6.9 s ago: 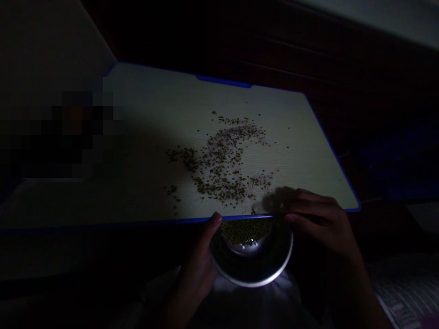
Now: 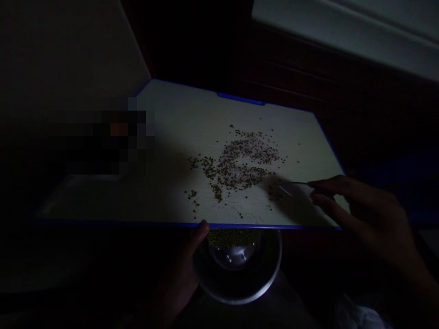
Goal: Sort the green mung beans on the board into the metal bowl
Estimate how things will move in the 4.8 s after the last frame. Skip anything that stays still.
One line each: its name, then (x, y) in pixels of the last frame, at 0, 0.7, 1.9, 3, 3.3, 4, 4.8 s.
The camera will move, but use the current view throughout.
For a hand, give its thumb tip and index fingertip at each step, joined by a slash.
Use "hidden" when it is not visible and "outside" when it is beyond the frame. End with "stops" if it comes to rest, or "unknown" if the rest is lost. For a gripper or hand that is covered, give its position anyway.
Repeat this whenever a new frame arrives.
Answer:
metal bowl: (237, 261) (240, 262) (230, 264) (236, 259) (238, 257) (241, 254) (258, 254)
small metal spoon: (294, 185) (259, 210) (231, 218) (273, 170) (260, 153) (229, 141) (256, 185)
pile of mung beans and pale grains: (240, 165) (240, 165) (240, 165) (236, 167) (233, 166) (229, 173) (237, 171)
left hand: (205, 219)/(213, 217) (211, 222)/(218, 219) (211, 222)/(219, 223) (208, 223)/(211, 222) (204, 223)/(214, 217) (202, 227)/(208, 216) (227, 217)/(232, 215)
right hand: (316, 199)/(309, 189) (270, 217)/(262, 210) (247, 240)/(235, 220) (280, 169)/(271, 168) (263, 151)/(257, 151) (239, 141)/(228, 140) (279, 194)/(266, 189)

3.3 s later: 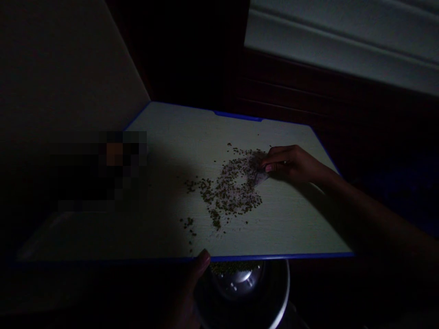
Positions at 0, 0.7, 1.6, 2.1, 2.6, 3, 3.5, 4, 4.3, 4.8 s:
metal bowl: (242, 292) (245, 287) (264, 289) (266, 293) (263, 299) (264, 298) stops
small metal spoon: (261, 172) (228, 161) (258, 207) (281, 220) (300, 222) (287, 230) (286, 235) (282, 251) (284, 225) (281, 235)
pile of mung beans and pale grains: (233, 186) (230, 192) (238, 190) (241, 196) (238, 195) (239, 194) stops
left hand: (203, 251)/(214, 243) (202, 255)/(208, 240) (228, 245)/(234, 238) (225, 255)/(232, 241) (228, 248)/(223, 240) (231, 246)/(224, 237) (233, 246)/(226, 238) (231, 241)/(232, 230) (231, 230)/(248, 222) (233, 248)/(235, 243)
right hand: (264, 170)/(257, 170) (239, 161)/(227, 160) (283, 217)/(268, 213) (316, 234)/(301, 229) (319, 232)/(309, 226) (303, 238)/(292, 230) (303, 240)/(294, 235) (298, 253)/(288, 248) (299, 236)/(290, 230) (298, 242)/(289, 234)

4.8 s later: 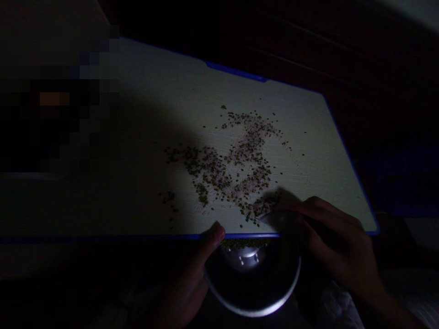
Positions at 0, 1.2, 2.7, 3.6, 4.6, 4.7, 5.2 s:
small metal spoon: (276, 215) (271, 205) (267, 214) (262, 209) (258, 221) (258, 221) (253, 217)
left hand: (220, 225)/(224, 219) (223, 226)/(228, 216) (222, 228)/(229, 219) (223, 229)/(229, 227) (224, 227)/(229, 228) (224, 227)/(230, 226) (225, 226)/(231, 221)
right hand: (294, 223)/(285, 214) (285, 215)/(278, 206) (284, 221)/(275, 213) (279, 223)/(271, 213) (277, 229)/(266, 220) (275, 231)/(265, 220) (271, 224)/(261, 214)

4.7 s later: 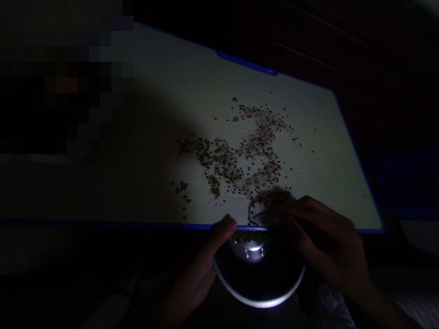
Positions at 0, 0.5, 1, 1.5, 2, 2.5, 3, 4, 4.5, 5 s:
metal bowl: (259, 263) (259, 263) (259, 263) (259, 263) (259, 263) (259, 263) (254, 264) (245, 265) (250, 264) (255, 265)
small metal spoon: (268, 214) (263, 209) (259, 226) (269, 212) (274, 197) (264, 200) (262, 208) (250, 232) (308, 186) (301, 186)
right hand: (286, 224)/(276, 213) (281, 217)/(272, 207) (280, 229)/(268, 220) (288, 220)/(279, 209) (286, 212)/(280, 202) (281, 213)/(272, 200) (283, 221)/(274, 207) (276, 246)/(264, 234) (329, 201)/(322, 192) (318, 197)/(308, 188)

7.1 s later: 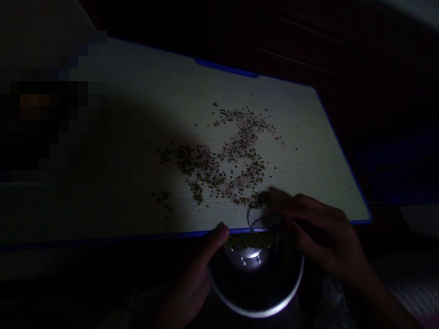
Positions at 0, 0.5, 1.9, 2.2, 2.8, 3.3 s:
small metal spoon: (266, 220) (293, 194) (276, 217) (279, 214) (282, 201) (285, 214)
left hand: (229, 228)/(231, 219) (228, 225)/(225, 216) (228, 225)/(227, 212) (227, 225)/(226, 216) stops
right hand: (285, 223)/(273, 215) (309, 204)/(301, 197) (293, 220)/(283, 213) (295, 217)/(286, 210) (296, 208)/(287, 200) (302, 218)/(292, 210)

